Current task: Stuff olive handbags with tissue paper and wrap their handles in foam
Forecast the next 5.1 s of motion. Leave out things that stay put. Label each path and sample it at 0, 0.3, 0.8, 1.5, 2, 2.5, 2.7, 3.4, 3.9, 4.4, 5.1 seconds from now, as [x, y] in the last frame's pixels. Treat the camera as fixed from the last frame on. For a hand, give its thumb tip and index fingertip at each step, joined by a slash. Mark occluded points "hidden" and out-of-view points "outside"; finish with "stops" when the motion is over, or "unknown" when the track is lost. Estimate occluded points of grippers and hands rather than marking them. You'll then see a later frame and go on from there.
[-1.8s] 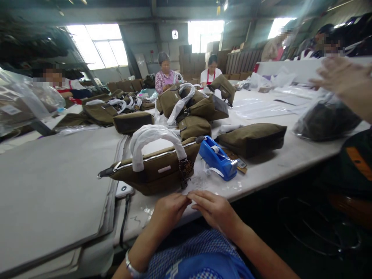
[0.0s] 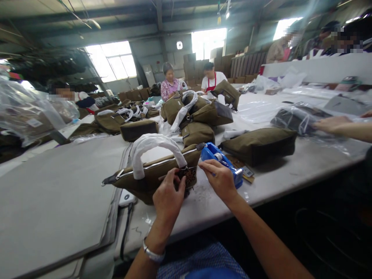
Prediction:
left hand: [182, 178]/[177, 170] [182, 178]/[177, 171] [181, 177]/[178, 171] [182, 176]/[179, 171] [170, 175]/[171, 174] [179, 179]/[180, 177] [184, 179]/[180, 173] [186, 184]/[183, 176] [185, 185]/[183, 179] [178, 181]/[182, 177] [186, 175]/[186, 171]
right hand: [203, 167]/[197, 165] [201, 167]/[195, 166] [201, 166]/[194, 166] [194, 169]/[189, 168] [195, 172]/[193, 166] [191, 178]/[190, 180] [190, 181]/[189, 181] [191, 178]/[188, 179] [188, 177]/[186, 179] [185, 181]/[184, 176] [189, 179]/[186, 175]

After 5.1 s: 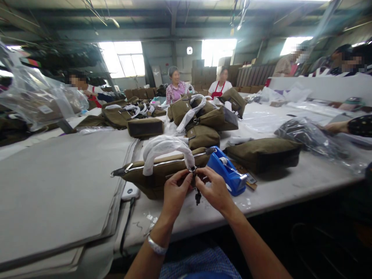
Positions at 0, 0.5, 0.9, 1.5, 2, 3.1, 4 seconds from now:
left hand: [194, 174]/[193, 171] [193, 176]/[192, 170] [194, 172]/[193, 175] [178, 172]/[179, 171] [188, 172]/[188, 168] [191, 175]/[194, 172] [201, 176]/[201, 174]
right hand: [196, 178]/[193, 174] [197, 178]/[193, 174] [196, 180]/[193, 174] [207, 178]/[207, 177] [212, 175]/[210, 172] [217, 164]/[215, 160] [206, 173]/[206, 168]

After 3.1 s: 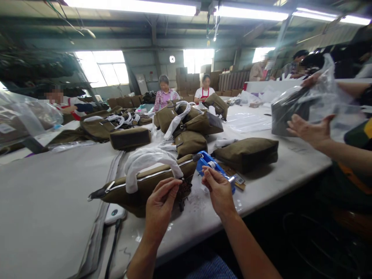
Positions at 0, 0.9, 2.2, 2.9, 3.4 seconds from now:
left hand: [179, 187]/[181, 183] [189, 186]/[189, 184] [185, 189]/[185, 181] [176, 185]/[176, 181] [137, 175]/[133, 163]
right hand: [205, 171]/[203, 167] [194, 183]/[194, 178] [189, 189]/[188, 188] [196, 183]/[193, 180] [176, 176]/[175, 162]

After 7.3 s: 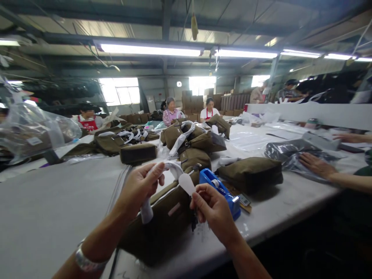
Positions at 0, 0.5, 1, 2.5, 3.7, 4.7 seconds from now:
olive handbag with wrapped handles and charm: [163, 221] [160, 231] [160, 234] [169, 234] [175, 241] [180, 235]
white serrated tie strip: [191, 190] [184, 192] [176, 184] [172, 183] [177, 185] [172, 184]
left hand: [167, 165]/[165, 179] [180, 182]/[177, 176] [167, 175]/[171, 170] [169, 178]/[168, 168] [171, 191]/[176, 182] [172, 186]/[170, 181]
right hand: [193, 193]/[193, 196] [187, 200]/[188, 201] [176, 187]/[175, 188] [177, 196]/[172, 194] [173, 185]/[170, 193] [170, 188]/[168, 187]

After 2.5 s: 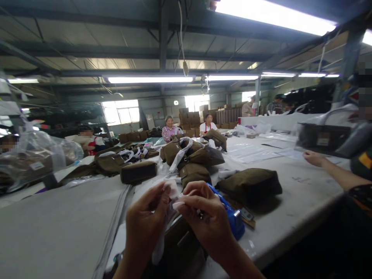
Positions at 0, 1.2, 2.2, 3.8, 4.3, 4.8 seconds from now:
olive handbag with wrapped handles and charm: [173, 246] [176, 251] [177, 243] hidden hidden [156, 231]
white serrated tie strip: [173, 197] [176, 198] [169, 198] [161, 198] [156, 194] [157, 223]
left hand: [170, 192]/[169, 183] [172, 204]/[176, 195] [173, 198]/[171, 195] unknown
right hand: [178, 208]/[174, 206] [175, 198]/[172, 206] [172, 201]/[170, 200] [171, 203]/[177, 185] [176, 198]/[167, 200] [208, 199]/[201, 194]

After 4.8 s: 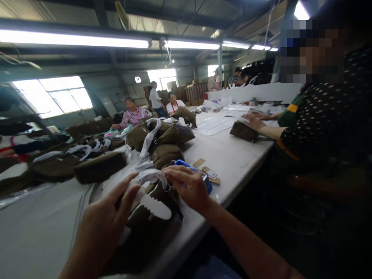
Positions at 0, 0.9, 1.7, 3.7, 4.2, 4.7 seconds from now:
white foam sheet: hidden hidden hidden [133, 188] [133, 191] [171, 129]
left hand: [138, 188]/[137, 174] [141, 225]/[149, 217] [166, 215]/[157, 205] unknown
right hand: [170, 177]/[162, 174] [179, 215]/[173, 209] [167, 205]/[171, 204] [135, 187]/[127, 180] [126, 180]/[128, 178] [175, 129]/[179, 123]

